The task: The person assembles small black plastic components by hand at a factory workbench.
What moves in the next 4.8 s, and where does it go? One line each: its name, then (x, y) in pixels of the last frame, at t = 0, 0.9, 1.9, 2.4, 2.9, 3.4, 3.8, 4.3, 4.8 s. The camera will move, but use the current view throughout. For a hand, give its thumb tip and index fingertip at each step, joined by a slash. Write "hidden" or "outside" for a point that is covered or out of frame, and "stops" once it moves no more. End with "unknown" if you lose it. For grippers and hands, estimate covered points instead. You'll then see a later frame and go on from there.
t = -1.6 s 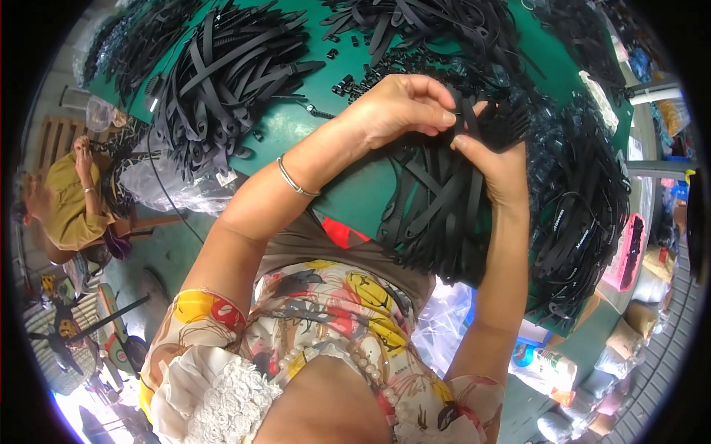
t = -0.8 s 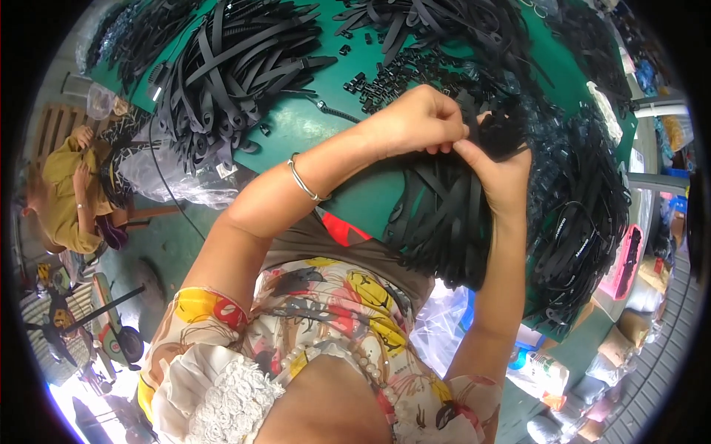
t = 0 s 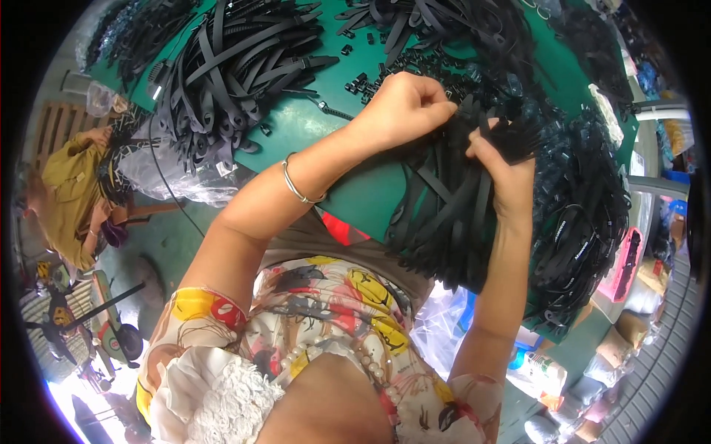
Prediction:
small black plastic loop: hidden hidden (474, 107) (475, 109) (477, 122) (471, 113) (466, 106) (469, 108) (472, 128)
left hand: (452, 106)/(441, 114) (418, 105)/(419, 95) (466, 111)/(469, 96) (468, 116)/(472, 97) (470, 130)/(477, 117) (462, 117)/(470, 103) (456, 104)/(461, 96) (460, 113)/(462, 101) (464, 123)/(471, 117)

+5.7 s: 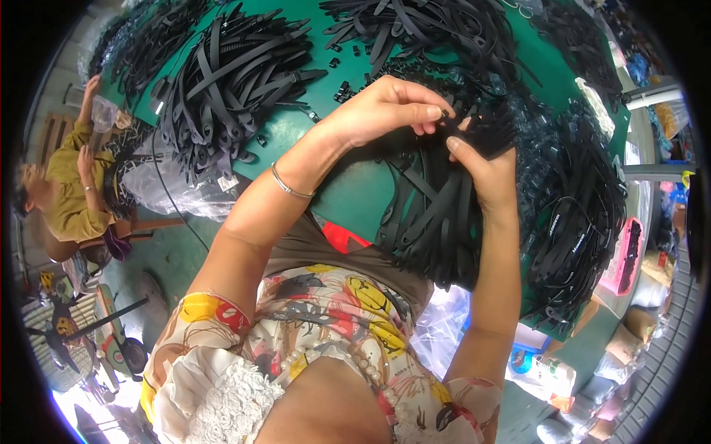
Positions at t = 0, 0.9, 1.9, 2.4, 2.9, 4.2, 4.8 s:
bunch of black plastic straps: (491, 133) (502, 136) (497, 138) (495, 131) (494, 134) (477, 141) (484, 139)
black plastic strap: (455, 132) (454, 167) (447, 152) (435, 160) (435, 160) hidden hidden
black plastic strap: hidden hidden hidden hidden hidden (453, 141) (421, 152)
small black plastic loop: (447, 117) hidden hidden (432, 152) (432, 152) hidden hidden
left hand: (439, 112)/(451, 115) (447, 119)/(437, 133) (428, 95)/(417, 112) (398, 102)/(393, 89) (369, 113)/(372, 101) (449, 128)/(439, 141) (433, 113)/(428, 126)
right hand: (453, 140)/(460, 137) (456, 138)/(467, 132) (459, 144)/(466, 128) (465, 138)/(466, 119) (459, 138)/(467, 126) (445, 143)/(456, 127) (447, 146)/(458, 135)

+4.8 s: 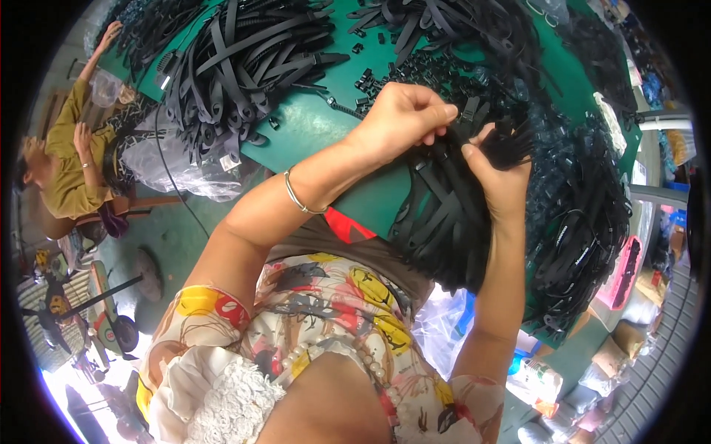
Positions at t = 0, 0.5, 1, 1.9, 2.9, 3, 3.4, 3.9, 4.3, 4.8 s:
black plastic strap: (454, 155) (457, 189) (452, 183) (452, 183) hidden hidden hidden hidden hidden hidden
black plastic strap: hidden hidden hidden hidden (472, 133) (472, 133) (472, 134) (467, 142) (464, 142) (455, 162)
small black plastic loop: hidden hidden hidden (450, 113) (462, 121) (464, 123) (465, 124) (467, 136) hidden hidden
left hand: (459, 113)/(452, 125) (449, 119)/(441, 115) (375, 107)/(378, 96) (444, 112)/(443, 105) (454, 124)/(454, 107) (456, 126)/(455, 109) (459, 132)/(456, 112) (467, 131)/(462, 130) (470, 130)/(459, 143) (469, 125)/(455, 138)

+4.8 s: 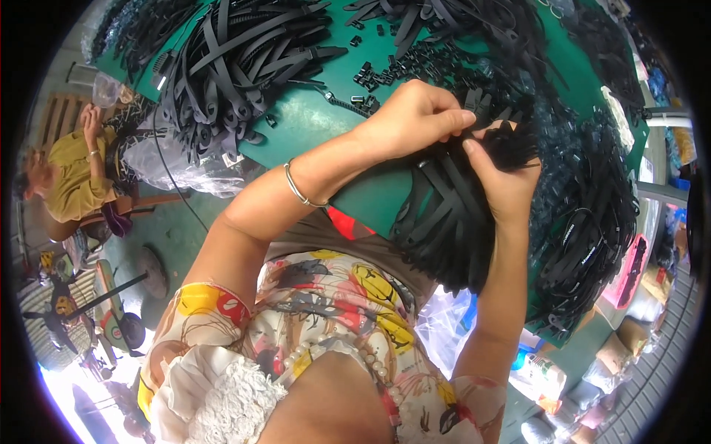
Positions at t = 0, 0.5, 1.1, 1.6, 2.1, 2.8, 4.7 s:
bunch of black plastic straps: (510, 147) (524, 142) (519, 142) (515, 141) (512, 140) (511, 141) (506, 139)
black plastic strap: (459, 158) (455, 172) (447, 165) (447, 165) (447, 165) hidden hidden
black plastic strap: hidden hidden hidden hidden hidden (472, 127) (460, 140)
small black plastic loop: hidden hidden (383, 109) hidden hidden (463, 117) hidden
left hand: (474, 119)/(459, 132) (457, 113)/(445, 109) (374, 104)/(378, 93) (396, 114)/(399, 104) (393, 113)/(399, 101) (454, 113)/(459, 105) (466, 104)/(461, 116)
right hand: (469, 142)/(483, 132) (487, 136)/(496, 126) (479, 136)/(494, 123) (477, 137)/(492, 122) (474, 137)/(486, 128) (474, 138)/(486, 125) (467, 142)/(475, 128)

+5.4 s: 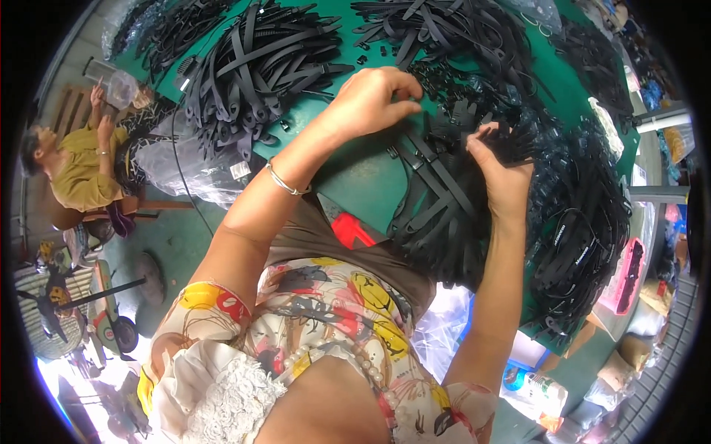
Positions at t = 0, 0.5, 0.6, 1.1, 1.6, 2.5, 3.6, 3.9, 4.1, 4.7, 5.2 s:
bunch of black plastic straps: (509, 145) (505, 144) (506, 144) (497, 141) (493, 140) (488, 141) (517, 144) (506, 140) (506, 141) (504, 138) (498, 138)
black plastic strap: hidden hidden hidden (464, 131) (460, 140) (459, 138) (455, 148) (435, 165) (435, 165) (435, 165) hidden
small black plastic loop: hidden hidden (437, 111) (457, 122) (461, 135) hidden hidden hidden hidden hidden hidden
left hand: (414, 109)/(415, 94) (417, 110)/(415, 100) (431, 114)/(427, 106) (454, 129)/(452, 116) (462, 132)/(453, 138) (457, 132)/(449, 139) (443, 107)/(438, 103) (406, 91)/(409, 77) (415, 100)/(418, 87) (416, 100)/(415, 90) (452, 120)/(453, 123)
right hand: (472, 142)/(483, 131) (468, 141)/(478, 131) (468, 141)/(478, 131) (462, 143)/(472, 135) (458, 146)/(468, 135) (457, 141)/(473, 132) (478, 141)/(492, 125) (472, 139)/(485, 125) (472, 139)/(481, 127) (469, 138)/(477, 126) (461, 141)/(471, 127)

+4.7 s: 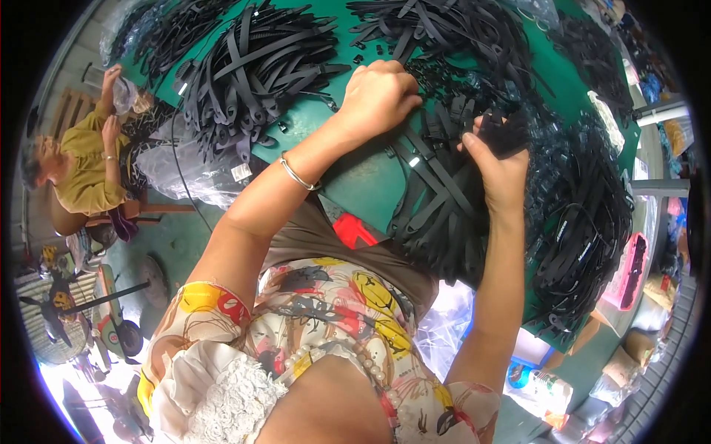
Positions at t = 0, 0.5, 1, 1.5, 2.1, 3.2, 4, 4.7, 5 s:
black plastic strap: hidden (462, 126) (459, 133) (452, 133) (450, 143) hidden hidden hidden hidden
left hand: (414, 98)/(413, 88) (450, 117)/(452, 120) (458, 128)/(451, 133) (454, 107)/(452, 119) (431, 101)/(427, 95) (451, 118)/(453, 106) (454, 126)/(463, 117) (461, 131)/(457, 129) (461, 130)/(452, 135)
right hand: (468, 135)/(476, 123) (460, 138)/(470, 124) (457, 141)/(467, 127) (455, 142)/(468, 122) (476, 135)/(484, 121) (465, 138)/(476, 123) (466, 138)/(474, 124) (461, 142)/(474, 127) (455, 140)/(474, 124)

